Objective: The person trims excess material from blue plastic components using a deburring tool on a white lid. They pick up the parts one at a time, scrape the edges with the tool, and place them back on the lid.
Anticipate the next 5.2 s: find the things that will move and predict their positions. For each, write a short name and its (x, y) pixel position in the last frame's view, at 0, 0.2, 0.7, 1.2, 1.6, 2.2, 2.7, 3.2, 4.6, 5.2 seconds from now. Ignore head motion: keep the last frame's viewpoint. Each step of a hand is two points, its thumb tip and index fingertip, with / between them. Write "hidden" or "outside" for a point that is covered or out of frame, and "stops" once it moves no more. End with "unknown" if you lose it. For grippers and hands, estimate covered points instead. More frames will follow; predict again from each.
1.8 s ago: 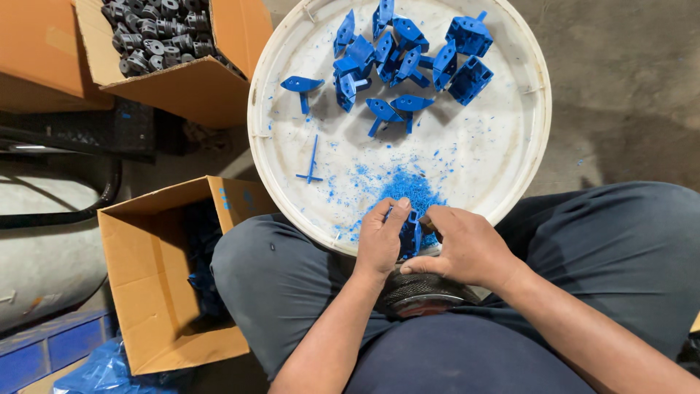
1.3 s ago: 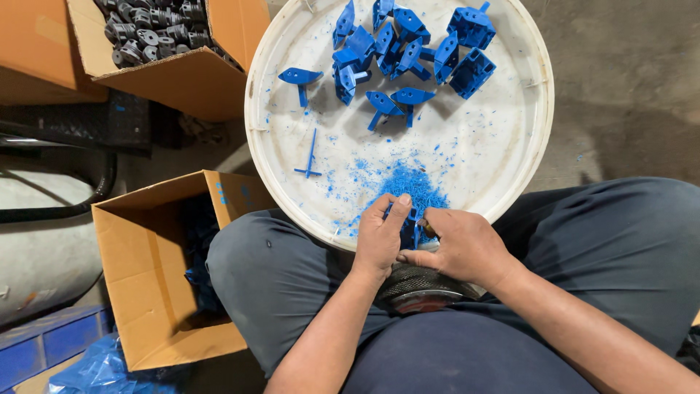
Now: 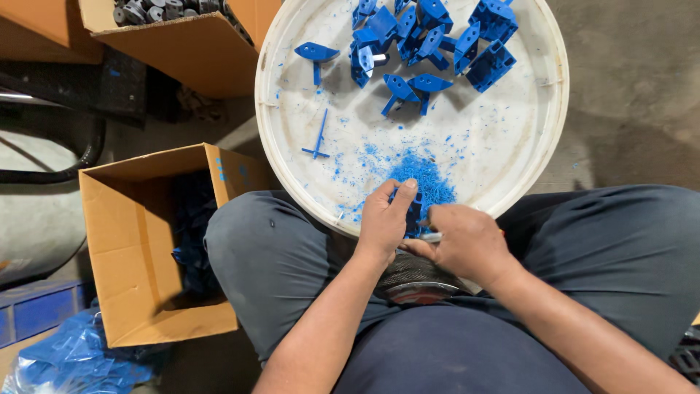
blue plastic housing: (412, 213) (411, 213) (413, 215) (411, 214) (402, 204) (402, 202) (399, 196) (402, 202) (418, 188) (384, 168)
yellow-handled deburring knife: (433, 231) (433, 218) (431, 224) (433, 235) (435, 216) (428, 216) (435, 208) (433, 209) (454, 183) (427, 169)
left hand: (412, 183)/(415, 200) (409, 180)/(413, 198) (410, 182)/(414, 198) (405, 182)/(409, 198) (380, 179)/(386, 183) (383, 181)/(390, 183) (394, 176)/(385, 178) (399, 174)/(392, 186) (396, 171)/(404, 176) (371, 143)/(367, 153)
right hand: (407, 247)/(434, 224) (407, 246)/(433, 217) (407, 249)/(439, 227) (405, 247)/(438, 238) (408, 231)/(434, 226) (407, 221)/(429, 231) (407, 225)/(429, 209) (404, 232)/(429, 207) (436, 191)/(437, 193) (433, 181)/(418, 171)

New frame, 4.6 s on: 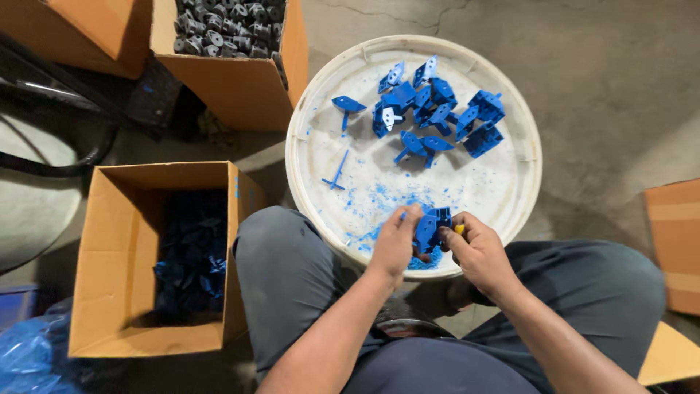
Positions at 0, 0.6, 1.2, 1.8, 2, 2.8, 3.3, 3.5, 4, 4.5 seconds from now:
blue plastic housing: (430, 228) (406, 205) (404, 219) (399, 216) (399, 216) (399, 215) (401, 210) (405, 207) (396, 217) (397, 220)
yellow-handled deburring knife: (459, 229) (437, 213) (414, 235) (413, 230) (417, 226) (417, 227) (416, 228) (431, 211) (412, 234) (410, 237)
left hand: (413, 210)/(418, 216) (398, 182)/(393, 190) (398, 201)/(393, 204) (390, 199)/(386, 203) (391, 199)/(386, 203) (389, 199)/(385, 203) (398, 193)/(393, 185) (399, 191)/(398, 187) (392, 202)/(388, 203) (392, 205)/(387, 207)
right hand: (443, 234)/(443, 236) (443, 224)/(428, 214) (419, 242)/(407, 238) (424, 245)/(410, 225) (425, 242)/(413, 224) (422, 243)/(418, 234) (423, 239)/(413, 228) (432, 224)/(425, 223) (420, 246)/(419, 246) (415, 250)/(413, 248)

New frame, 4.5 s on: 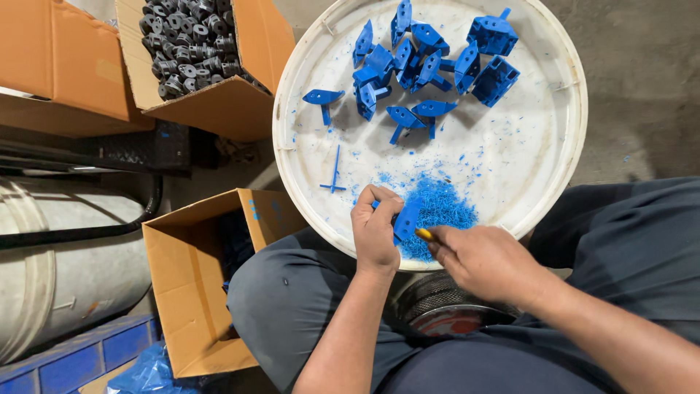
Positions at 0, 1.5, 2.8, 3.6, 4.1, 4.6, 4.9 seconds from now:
blue plastic housing: (406, 219) (416, 202) (413, 216) (411, 210) (410, 210) (411, 210) (405, 204)
yellow-handled deburring knife: (425, 234) (454, 193) (432, 225) (432, 217) (432, 213) (433, 209) (443, 200)
left hand: (397, 203)/(390, 208) (438, 237)/(427, 189) (439, 248)/(426, 203) (448, 230)/(424, 200) (450, 222)/(418, 197) (453, 216)/(416, 196) (448, 218)/(413, 190)
right hand: (432, 251)/(433, 244) (455, 203)/(449, 193) (440, 233)/(445, 219) (447, 228)/(444, 212) (445, 224)/(441, 210) (450, 220)/(443, 209) (449, 211)/(449, 218)

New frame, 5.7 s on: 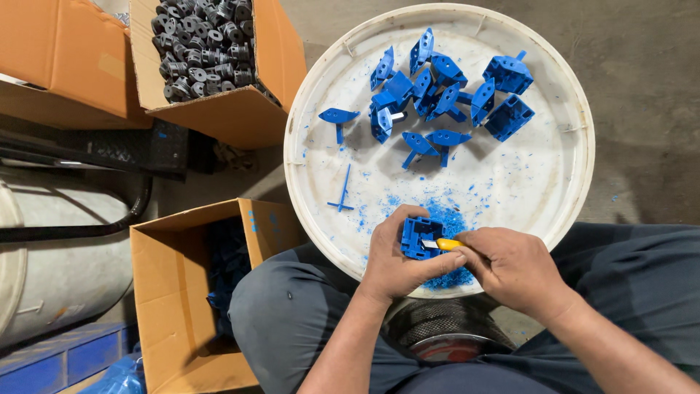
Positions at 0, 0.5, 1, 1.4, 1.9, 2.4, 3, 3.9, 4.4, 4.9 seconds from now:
left hand: (460, 259)/(433, 225) (459, 250)/(426, 221) (459, 251)/(427, 223) (461, 258)/(427, 225) (458, 255)/(429, 224) (456, 254)/(427, 222) (445, 253)/(424, 217) (444, 255)/(426, 219) (450, 257)/(428, 225) (446, 250)/(425, 218)
right hand: (461, 252)/(460, 242) (457, 254)/(452, 240) (456, 253)/(452, 239) (456, 253)/(454, 239) (458, 252)/(456, 243) (458, 247)/(454, 241) (457, 245)/(458, 246) (455, 248)/(452, 240) stops

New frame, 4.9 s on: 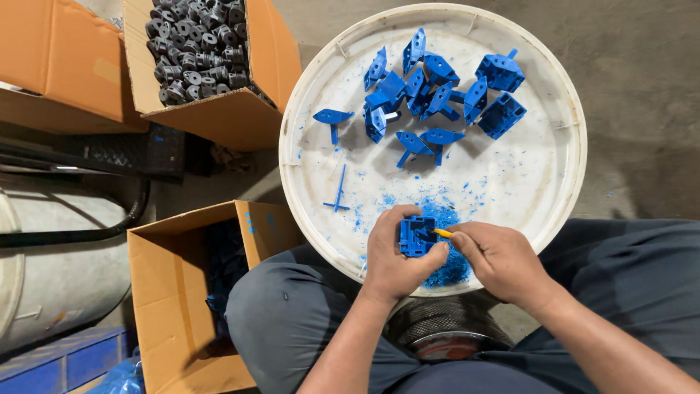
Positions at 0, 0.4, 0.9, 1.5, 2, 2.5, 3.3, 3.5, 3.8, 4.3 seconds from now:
left hand: (440, 246)/(419, 215) (433, 246)/(422, 218) (435, 248)/(422, 219) (456, 243)/(423, 221) (456, 247)/(422, 218) (457, 247)/(421, 220) (455, 243)/(424, 219) (453, 243)/(420, 219) (451, 247)/(425, 217) (450, 249)/(425, 219)
right hand: (453, 238)/(446, 231) (454, 239)/(456, 244) (451, 242)/(457, 244) (459, 244)/(444, 224) (455, 236)/(453, 244) (455, 236)/(451, 242) (448, 240)/(446, 250) (453, 242)/(449, 234) (453, 239)/(453, 237) (452, 242)/(449, 231)

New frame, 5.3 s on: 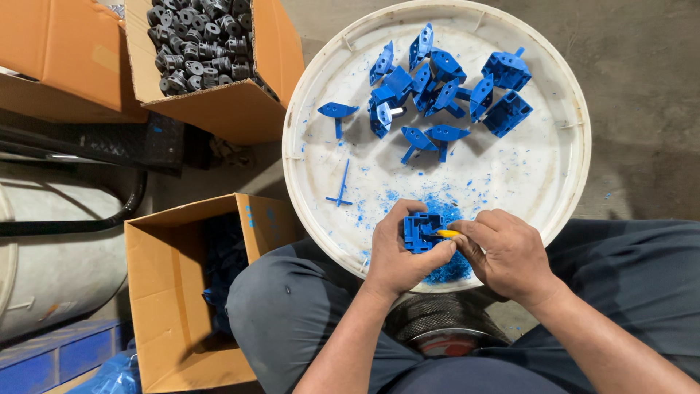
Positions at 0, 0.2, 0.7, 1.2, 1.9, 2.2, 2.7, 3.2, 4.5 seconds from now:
blue plastic housing: (422, 232) (422, 232) (429, 241) (426, 245) (424, 242) (420, 243) (423, 245) (425, 247) (423, 238)
yellow-handled deburring knife: (448, 233) (447, 234) (447, 243) (447, 250) (443, 244) (445, 253) (445, 251) (447, 252) (451, 244)
left hand: (452, 247)/(429, 218) (451, 247)/(429, 217) (449, 256)/(434, 221) (445, 262)/(437, 227) (445, 266)/(433, 224) (443, 267)/(433, 227) (444, 273)/(437, 230) (443, 275)/(438, 233) (454, 267)/(438, 226)
right hand: (454, 240)/(452, 227) (454, 240)/(453, 230) (454, 248)/(452, 246) (453, 260)/(451, 251) (450, 254)/(453, 241) (452, 262)/(450, 247) (452, 263)/(454, 242) (452, 263)/(456, 245) (457, 252)/(458, 241)

